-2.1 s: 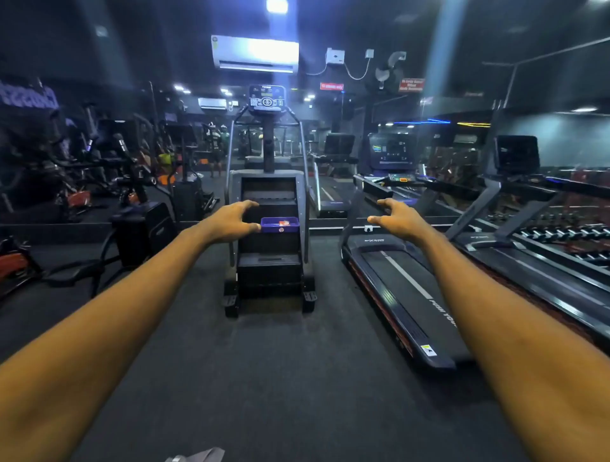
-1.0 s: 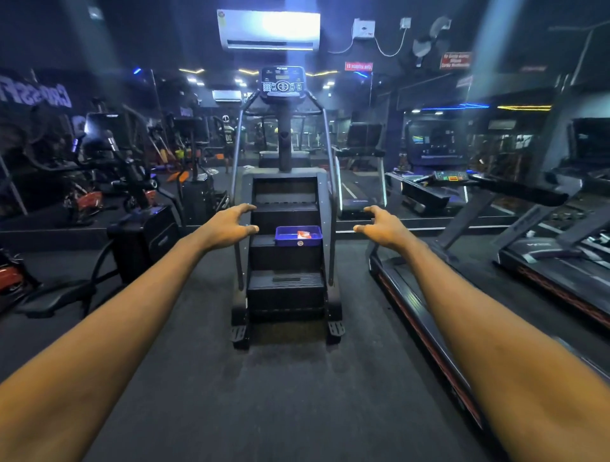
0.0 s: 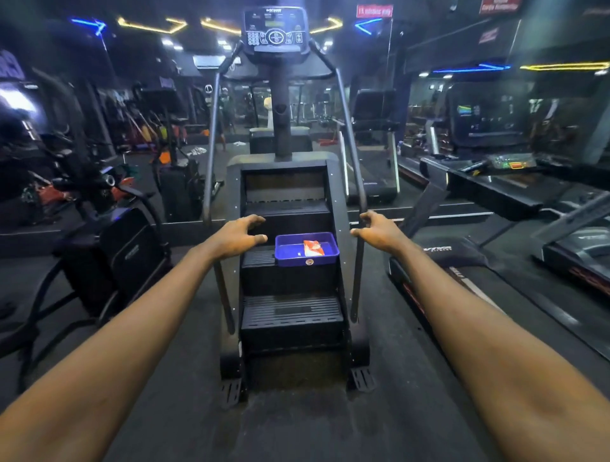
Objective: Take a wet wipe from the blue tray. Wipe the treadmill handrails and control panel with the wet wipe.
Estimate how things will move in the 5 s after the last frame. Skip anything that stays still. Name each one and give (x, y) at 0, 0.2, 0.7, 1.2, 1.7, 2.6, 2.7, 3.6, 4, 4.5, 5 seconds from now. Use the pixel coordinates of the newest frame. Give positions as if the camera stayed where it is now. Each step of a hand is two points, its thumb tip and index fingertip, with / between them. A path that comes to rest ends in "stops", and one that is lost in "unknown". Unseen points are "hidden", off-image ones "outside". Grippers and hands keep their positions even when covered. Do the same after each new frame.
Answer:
white wet wipe: hidden hidden hidden hidden hidden (314, 245) (314, 245) (318, 237) (321, 226) (327, 214) (365, 203)
left hand: (266, 238)/(264, 220) (267, 223)/(266, 210) (272, 205)/(271, 197) (283, 215)/(282, 211) (291, 233)/(291, 229) (291, 238)/(291, 235) (292, 238)/(292, 235) (295, 235)/(295, 231) (300, 226)/(302, 221) (299, 215)/(301, 208) (330, 203)/(335, 195)
right hand: (349, 233)/(361, 216) (336, 224)/(347, 211) (316, 205)/(325, 199) (315, 219)/(319, 217) (318, 240)/(319, 240) (314, 246)/(315, 246) (314, 246)/(316, 246) (317, 236)/(320, 239) (323, 225)/(324, 229) (330, 214)/(330, 217) (367, 205)/(370, 203)

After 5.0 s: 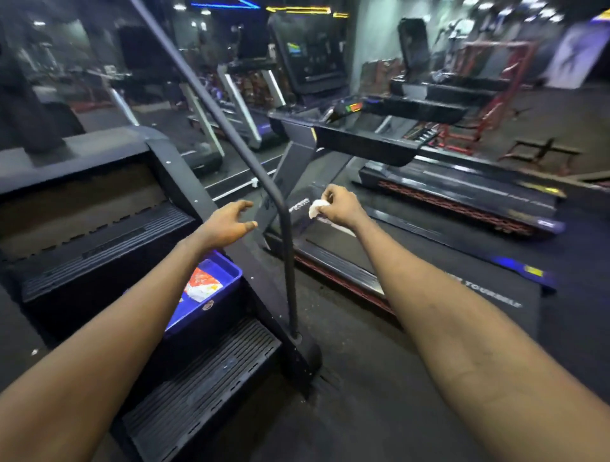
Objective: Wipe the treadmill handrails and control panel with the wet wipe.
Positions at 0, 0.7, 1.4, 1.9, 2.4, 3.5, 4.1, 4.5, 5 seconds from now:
white wet wipe: (317, 208) (507, 164) (530, 126) (502, 115) (458, 98) (410, 74) (377, 112) (380, 134) (387, 130)
left hand: (256, 225)/(253, 206) (402, 177)/(398, 158) (446, 132)/(441, 118) (438, 119)/(431, 108) (403, 113)/(395, 103) (396, 105)/(381, 104) (396, 134)/(380, 139) (406, 135)/(398, 142) (412, 141)/(406, 149)
right hand: (323, 209)/(327, 205) (511, 164)/(508, 161) (533, 125)/(530, 124) (507, 114)/(504, 116) (459, 97)/(457, 100) (409, 72)/(409, 73) (380, 111)/(378, 114) (382, 131)/(377, 135) (397, 130)/(382, 132)

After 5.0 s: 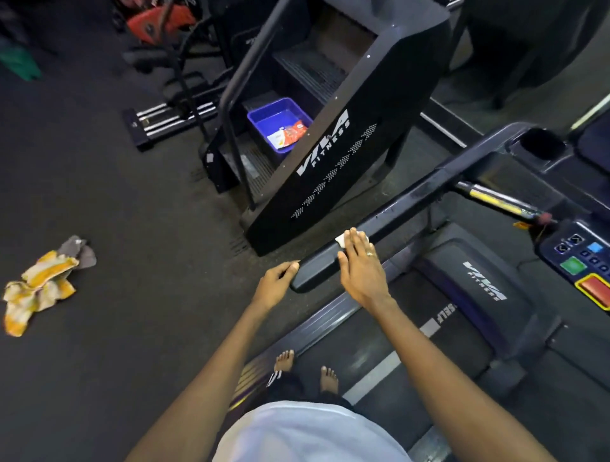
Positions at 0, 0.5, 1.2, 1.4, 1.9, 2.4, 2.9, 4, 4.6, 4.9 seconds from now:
white wet wipe: (344, 239) (314, 261) (301, 266) (299, 276) (314, 279) (326, 273) (334, 245) (303, 255) (323, 233) (329, 234)
left hand: (297, 266)/(302, 265) (277, 259)/(293, 269) (264, 247)/(291, 268) (270, 250)/(291, 268) (292, 274)/(296, 265) (299, 279)/(304, 259) (293, 283)/(294, 264) (279, 289)/(285, 273) (298, 280)/(297, 256) (299, 279)/(299, 254)
right hand: (339, 255)/(348, 235) (299, 284)/(309, 256) (288, 286)/(296, 261) (291, 296)/(299, 270) (289, 284)/(316, 276) (309, 282)/(329, 272) (324, 257)/(327, 241) (302, 249)/(311, 260) (314, 244)/(318, 247) (326, 241)/(327, 244)

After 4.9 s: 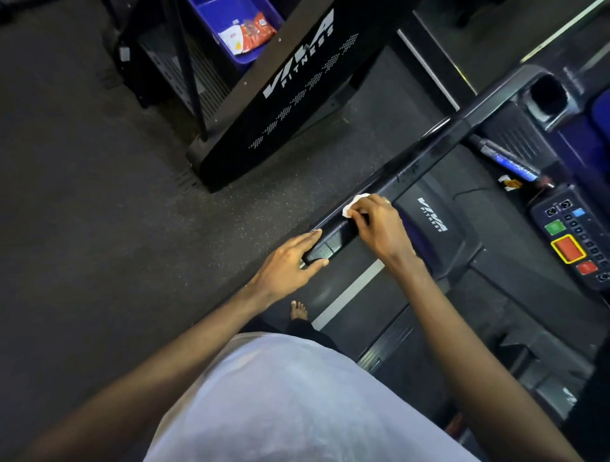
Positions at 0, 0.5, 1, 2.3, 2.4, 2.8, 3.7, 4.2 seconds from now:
white wet wipe: (355, 204) (375, 205) (384, 208) (387, 193) (389, 190) (373, 193) (356, 195) (345, 203)
left hand: (324, 260)/(318, 227) (335, 250)/(327, 218) (344, 231)/(340, 213) (357, 236)/(342, 207) (358, 236)/(341, 208) (359, 234)/(338, 209) (350, 228)/(335, 213) (352, 225)/(331, 213)
right hand: (351, 213)/(351, 215) (370, 213)/(367, 205) (381, 206)/(389, 202) (391, 206)/(387, 186) (390, 202)/(386, 186) (381, 199)/(368, 188) (358, 190)/(354, 200) (350, 198)/(354, 206)

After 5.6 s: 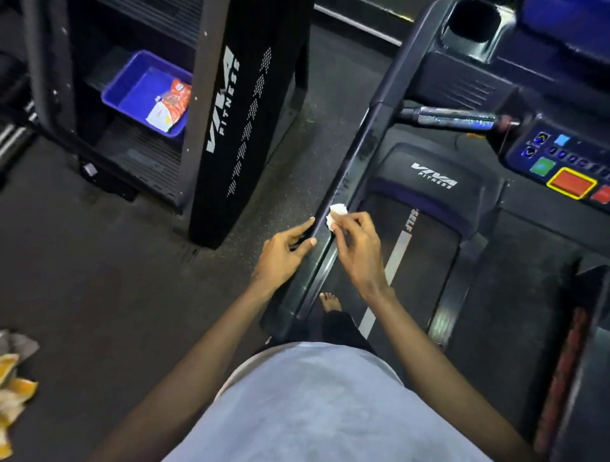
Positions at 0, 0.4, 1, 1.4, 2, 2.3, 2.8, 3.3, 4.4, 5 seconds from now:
white wet wipe: (336, 213) (346, 224) (346, 221) (339, 203) (338, 179) (335, 173) (319, 199) (314, 206) (354, 187) (359, 194)
left hand: (316, 242)/(313, 220) (331, 240)/(318, 214) (340, 245)/(320, 210) (339, 243)/(318, 214) (333, 244)/(312, 215) (328, 251)/(310, 219) (320, 246)/(306, 225) (316, 243)/(308, 228) (329, 220)/(320, 198) (339, 217)/(328, 190)
right hand: (337, 223)/(335, 214) (343, 226)/(344, 222) (346, 222)/(350, 213) (344, 212)/(337, 204) (348, 186)/(335, 181) (350, 184)/(334, 184) (326, 195)/(321, 204) (315, 201)/(321, 204) (355, 191)/(358, 176) (360, 192)/(359, 191)

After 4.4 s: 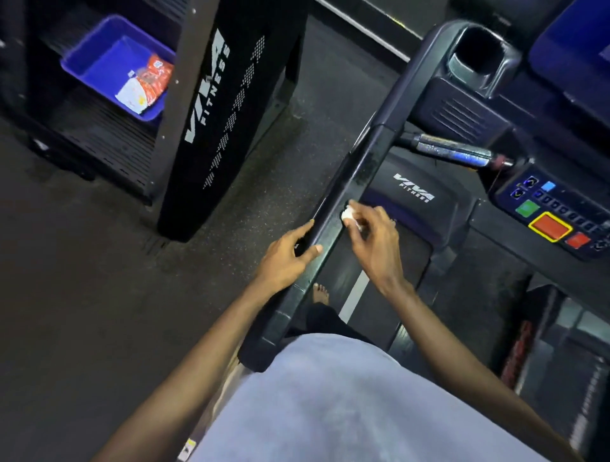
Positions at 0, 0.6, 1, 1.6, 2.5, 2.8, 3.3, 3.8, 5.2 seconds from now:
white wet wipe: (350, 215) (351, 219) (349, 219) (363, 209) (360, 173) (369, 163) (355, 161) hidden (367, 144)
left hand: (320, 247)/(312, 220) (331, 245)/(322, 215) (342, 242)/(324, 208) (347, 239)/(330, 203) (347, 234)/(330, 206) (344, 235)/(329, 203) (341, 231)/(327, 198) (334, 223)/(321, 208) (347, 197)/(335, 183)
right hand: (351, 220)/(355, 203) (353, 217)/(352, 215) (344, 230)/(347, 217) (363, 222)/(366, 202) (365, 195)/(358, 172) (368, 189)/(364, 166) (355, 187)/(350, 167) (328, 174)/(341, 179) (370, 147)/(363, 144)

